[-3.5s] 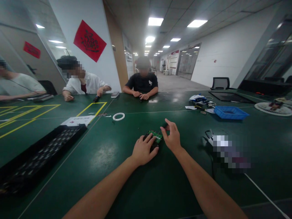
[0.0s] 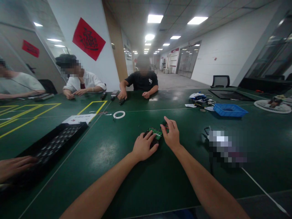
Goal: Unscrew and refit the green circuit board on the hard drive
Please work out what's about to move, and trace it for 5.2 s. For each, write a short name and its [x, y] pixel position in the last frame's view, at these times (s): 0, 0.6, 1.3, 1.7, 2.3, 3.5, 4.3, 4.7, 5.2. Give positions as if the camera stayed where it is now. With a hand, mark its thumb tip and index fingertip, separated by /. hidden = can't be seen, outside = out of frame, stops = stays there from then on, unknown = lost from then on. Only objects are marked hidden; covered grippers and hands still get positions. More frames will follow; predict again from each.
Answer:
small dark-handled screwdriver: [165, 127] [163, 124] [165, 126] [164, 125] [163, 124] [168, 123] [170, 127] [168, 126] [172, 122]
left hand: [158, 145]/[156, 134] [158, 145]/[157, 133] [158, 145]/[157, 134] [158, 146]/[156, 133] [155, 157]/[156, 136] [157, 153]/[156, 135] [136, 129]/[137, 127] [139, 125]/[138, 126] [140, 125]/[139, 126]
right hand: [163, 125]/[165, 116] [163, 126]/[166, 115] [162, 126]/[165, 116] [163, 126]/[167, 115] [161, 127]/[166, 115] [165, 125]/[170, 115] [169, 127]/[170, 125] [167, 127]/[168, 127] [171, 123]/[171, 122]

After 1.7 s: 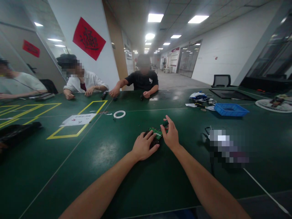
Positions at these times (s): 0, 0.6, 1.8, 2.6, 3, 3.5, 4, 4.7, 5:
small dark-handled screwdriver: [165, 125] [164, 124] [168, 123] [171, 127] [169, 126] [173, 122] [173, 124] [161, 130] [162, 131]
left hand: [159, 146]/[157, 133] [156, 157]/[157, 135] [157, 153]/[156, 134] [137, 128]/[138, 127] [140, 124]/[138, 125] [140, 124]/[139, 126] [141, 121]/[141, 122] [156, 127]/[155, 126] [157, 128]/[157, 129]
right hand: [163, 126]/[167, 115] [162, 126]/[167, 115] [165, 124]/[171, 114] [170, 127]/[171, 125] [168, 127]/[169, 126] [171, 122]/[172, 122] [170, 123]/[171, 123] [157, 128]/[156, 128] [158, 129]/[157, 131]

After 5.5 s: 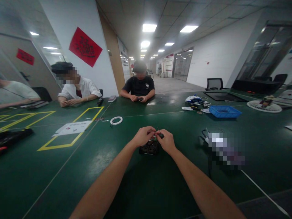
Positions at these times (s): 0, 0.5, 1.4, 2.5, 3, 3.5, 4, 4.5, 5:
small dark-handled screwdriver: [160, 135] [164, 132] [158, 133] [161, 132] [167, 129] [163, 128] [162, 130] [165, 128] [163, 127]
left hand: [154, 133]/[156, 132] [149, 132]/[150, 129] [151, 135]/[152, 132] [151, 135]/[151, 132] [147, 137]/[148, 133] [146, 136]/[147, 133] [146, 136]/[146, 132] [146, 136]/[146, 132] [149, 138]/[150, 134]
right hand: [157, 134]/[156, 135] [160, 133]/[160, 134] [157, 133]/[158, 134] [162, 135]/[161, 131] [165, 133]/[166, 127] [162, 129]/[164, 124] [162, 130]/[160, 124] [163, 128]/[167, 120] [160, 129]/[166, 119]

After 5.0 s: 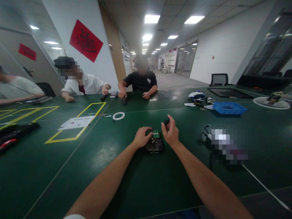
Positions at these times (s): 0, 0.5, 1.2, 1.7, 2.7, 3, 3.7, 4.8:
small dark-handled screwdriver: [166, 122] [165, 122] [165, 121] [164, 122] [164, 122] [163, 123] [162, 123] [156, 121]
left hand: [152, 133]/[152, 129] [152, 133]/[152, 129] [152, 133]/[152, 129] [152, 133]/[152, 129] [150, 131]/[151, 128] [147, 132]/[150, 128] [151, 144]/[154, 133] [162, 123]/[159, 121]
right hand: [163, 124]/[169, 115] [162, 125]/[167, 115] [164, 124]/[167, 114] [164, 124]/[167, 117] [163, 125]/[167, 116] [162, 125]/[165, 117] [162, 124]/[163, 117] [159, 127]/[160, 117]

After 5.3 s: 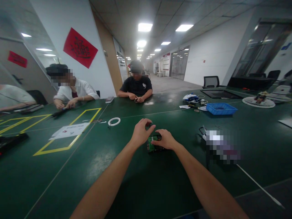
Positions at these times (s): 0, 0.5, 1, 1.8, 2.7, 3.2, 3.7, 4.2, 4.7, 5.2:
left hand: [154, 126]/[152, 124] [150, 124]/[154, 120] [154, 123]/[158, 120] [151, 124]/[151, 121] [150, 120]/[150, 119] stops

